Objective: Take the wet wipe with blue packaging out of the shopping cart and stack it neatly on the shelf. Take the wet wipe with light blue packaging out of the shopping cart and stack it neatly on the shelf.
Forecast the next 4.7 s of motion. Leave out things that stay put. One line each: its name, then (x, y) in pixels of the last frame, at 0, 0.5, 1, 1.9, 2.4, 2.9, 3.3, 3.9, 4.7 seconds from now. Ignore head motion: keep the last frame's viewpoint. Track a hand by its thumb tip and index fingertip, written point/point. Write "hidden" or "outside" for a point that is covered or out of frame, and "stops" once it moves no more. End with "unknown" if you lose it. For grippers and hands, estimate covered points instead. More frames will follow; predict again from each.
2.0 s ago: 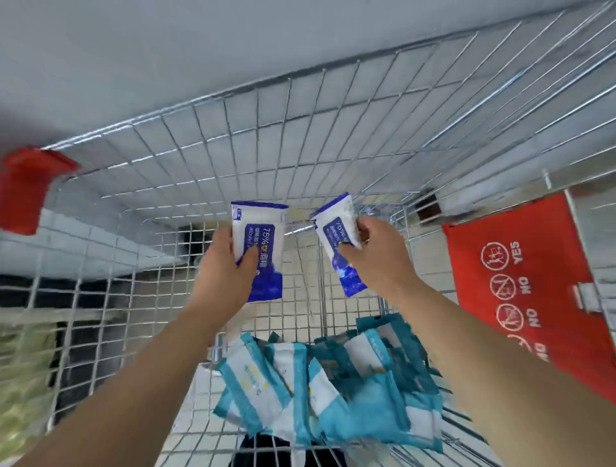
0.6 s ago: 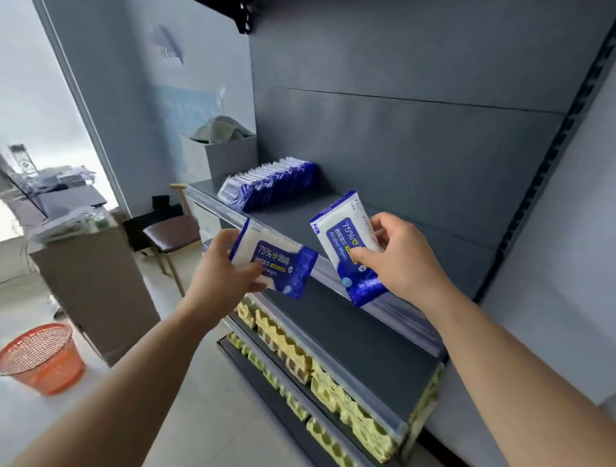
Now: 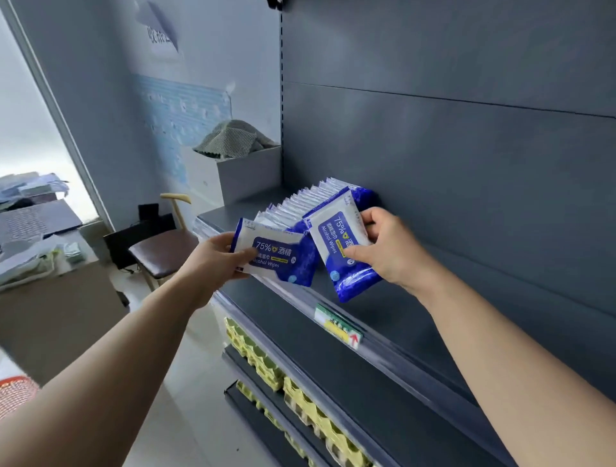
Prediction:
blue and white wet wipe pack: (275, 252) (267, 236) (274, 221) (279, 226) (276, 232) (278, 226) (278, 226) (278, 226) hidden
blue and white wet wipe pack: (343, 243) (291, 226) (286, 243) (279, 241) (273, 249) stops
left hand: (256, 250)/(252, 240) (258, 237)/(261, 226) (263, 231)/(262, 220) (268, 236)/(276, 216) (263, 233)/(278, 225) (276, 191)/(285, 195) (300, 182)/(301, 198) (308, 185)/(301, 197) (416, 370)/(410, 368)
right hand: (344, 253)/(349, 228) (294, 236)/(294, 217) (286, 244)/(287, 231) (278, 240)/(301, 222) (276, 246)/(319, 221) (309, 224)/(337, 218) (325, 200)/(352, 205) (340, 193)/(349, 196) (479, 433)/(498, 433)

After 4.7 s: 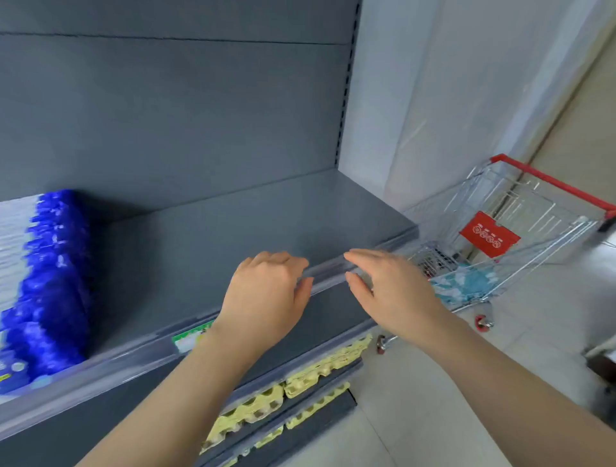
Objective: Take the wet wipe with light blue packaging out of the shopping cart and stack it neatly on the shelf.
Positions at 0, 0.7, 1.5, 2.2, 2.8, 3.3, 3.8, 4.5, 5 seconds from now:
bunch of light blue wet wipe packs: hidden (432, 292) (432, 292) (432, 299) (429, 286) (421, 284) (417, 254) (449, 173) (361, 192)
bunch of light blue wet wipe packs: hidden (445, 290) (445, 290) (446, 290) (449, 272) (453, 287) (441, 247) (462, 144) (388, 148)
left hand: (303, 281)/(294, 286) (482, 228)/(474, 229) (439, 254)/(434, 251) (430, 298)/(424, 295) (430, 286)/(421, 284) (423, 283)/(416, 281) (417, 253)/(412, 251) (446, 170)/(437, 163) (360, 191)/(340, 179)
right hand: (351, 272)/(351, 264) (517, 231)/(509, 230) (465, 246)/(463, 249) (445, 280)/(437, 277) (460, 268)/(456, 266) (463, 279)/(463, 276) (451, 243)/(453, 242) (460, 150)/(465, 145) (389, 155)/(383, 151)

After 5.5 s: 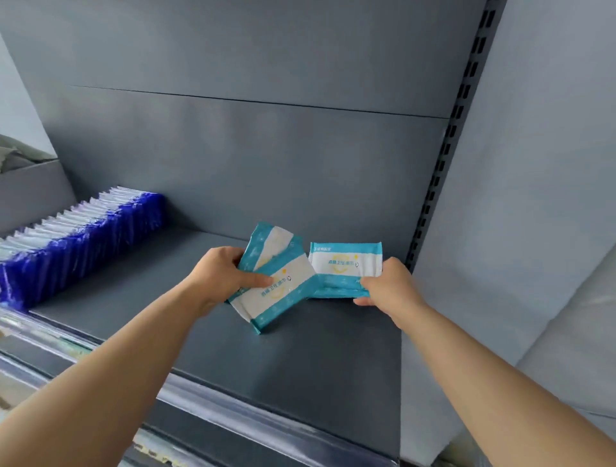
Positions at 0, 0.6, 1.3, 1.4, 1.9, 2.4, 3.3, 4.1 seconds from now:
bunch of light blue wet wipe packs: (270, 277) (264, 253) (263, 255) (261, 260) (257, 247) (274, 239) (291, 233) (286, 233)
bunch of light blue wet wipe packs: (345, 270) (325, 279) (325, 279) (320, 271) (344, 265) (320, 271) (288, 247) (282, 249)
left hand: (275, 286)/(265, 267) (261, 229)/(266, 233) (252, 259)/(246, 248) (247, 262)/(244, 242) (243, 250)/(245, 234) (264, 247)/(255, 234) (273, 246)/(273, 235) (269, 241)/(265, 218)
right hand: (366, 281)/(367, 271) (297, 266)/(314, 271) (299, 258)/(307, 258) (329, 254)/(339, 245) (347, 262)/(359, 260) (322, 275)/(327, 254) (313, 251)/(322, 253) (320, 259)/(334, 248)

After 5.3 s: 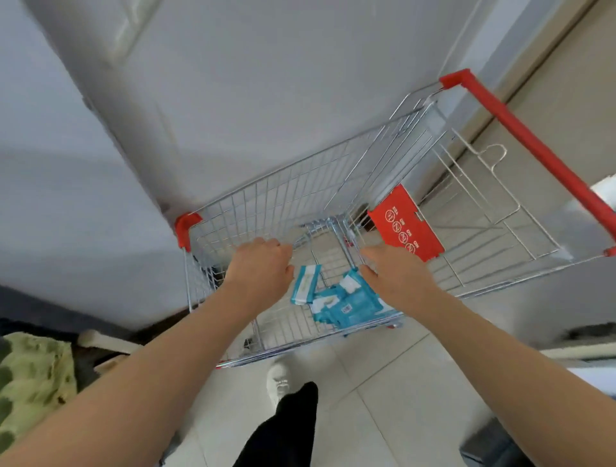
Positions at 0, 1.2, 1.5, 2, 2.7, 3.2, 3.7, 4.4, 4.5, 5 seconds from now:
bunch of light blue wet wipe packs: (306, 284) (314, 291) (315, 292) (319, 303) (303, 290) (280, 264) (26, 230) hidden hidden hidden
light blue wet wipe pack: (352, 282) (355, 275) (351, 274) (354, 267) (346, 305) (326, 260) (176, 151) hidden hidden hidden
light blue wet wipe pack: (354, 307) (354, 307) (354, 307) (354, 307) (340, 315) (318, 273) (137, 173) hidden hidden outside
left hand: (292, 256)/(287, 251) (316, 294)/(306, 286) (318, 302)/(303, 286) (322, 304)/(317, 302) (302, 294)/(298, 291) (282, 267)/(277, 267) (44, 249)/(24, 233) unknown
right hand: (362, 258)/(366, 262) (352, 264)/(351, 261) (355, 275)/(350, 262) (355, 263)/(352, 261) (352, 296)/(354, 290) (333, 255)/(330, 252) (185, 145)/(166, 122) unknown

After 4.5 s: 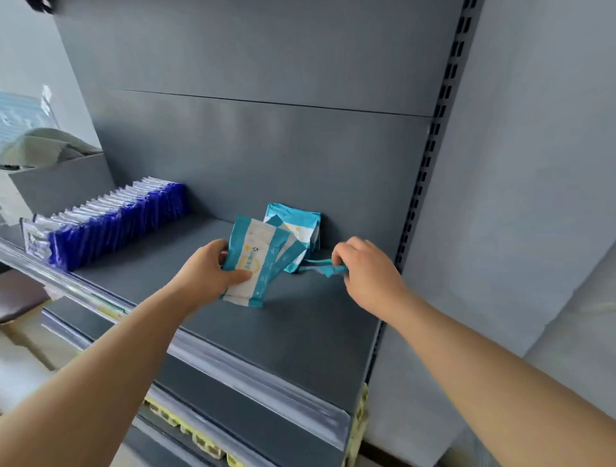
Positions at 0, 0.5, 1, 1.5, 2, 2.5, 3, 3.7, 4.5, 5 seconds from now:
bunch of light blue wet wipe packs: (258, 260) (259, 246) (262, 241) (272, 232) (256, 238) (263, 248) (263, 250) (254, 242) (267, 227) (267, 233)
light blue wet wipe pack: (325, 264) (344, 281) (344, 281) (350, 251) (298, 242) (280, 244) (276, 249) (261, 251) (271, 236) (270, 240)
light blue wet wipe pack: (325, 271) (329, 301) (329, 301) (329, 301) (329, 301) (332, 296) (317, 250) (288, 263) (271, 243) (271, 248)
left hand: (254, 272)/(244, 251) (252, 260)/(262, 238) (260, 241)/(278, 220) (266, 236)/(279, 205) (262, 233)/(267, 219) (258, 246)/(266, 214) (259, 241)/(264, 217) (258, 262)/(266, 220) (262, 246)/(263, 212) (259, 258)/(265, 221)
right hand: (355, 271)/(336, 265) (303, 254)/(306, 232) (330, 242)/(333, 233) (345, 256)/(355, 255) (289, 257)/(316, 227) (315, 276)/(344, 253) (321, 257)/(328, 238) (293, 265)/(312, 249) (273, 250)/(306, 225) (273, 263)/(303, 221)

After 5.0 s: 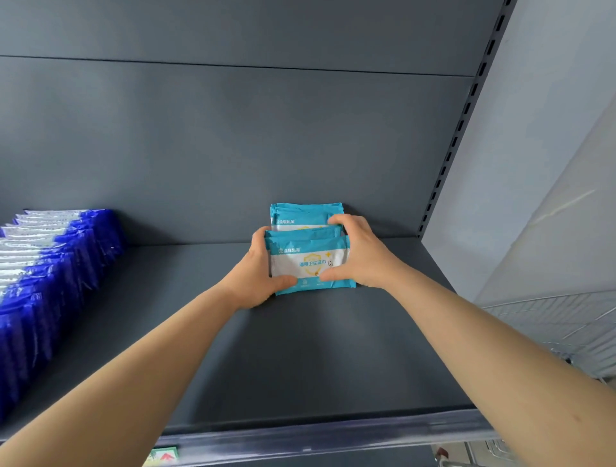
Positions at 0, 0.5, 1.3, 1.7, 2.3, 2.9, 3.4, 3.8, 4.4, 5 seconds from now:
light blue wet wipe pack: (311, 262) (314, 257) (308, 275) stops
light blue wet wipe pack: hidden hidden hidden hidden outside outside (601, 457) (573, 450) (584, 363) outside
bunch of light blue wet wipe packs: hidden hidden hidden outside outside outside outside (613, 458) (612, 358) outside
left hand: (294, 279)/(275, 230) (292, 275)/(279, 227) (419, 272)/(408, 250) outside outside (595, 452)/(582, 442) (595, 440)/(585, 430) (566, 432)/(557, 426) (576, 358)/(564, 352) outside
right hand: (320, 278)/(329, 218) (325, 275)/(342, 203) (462, 271)/(465, 238) outside outside outside outside outside outside outside

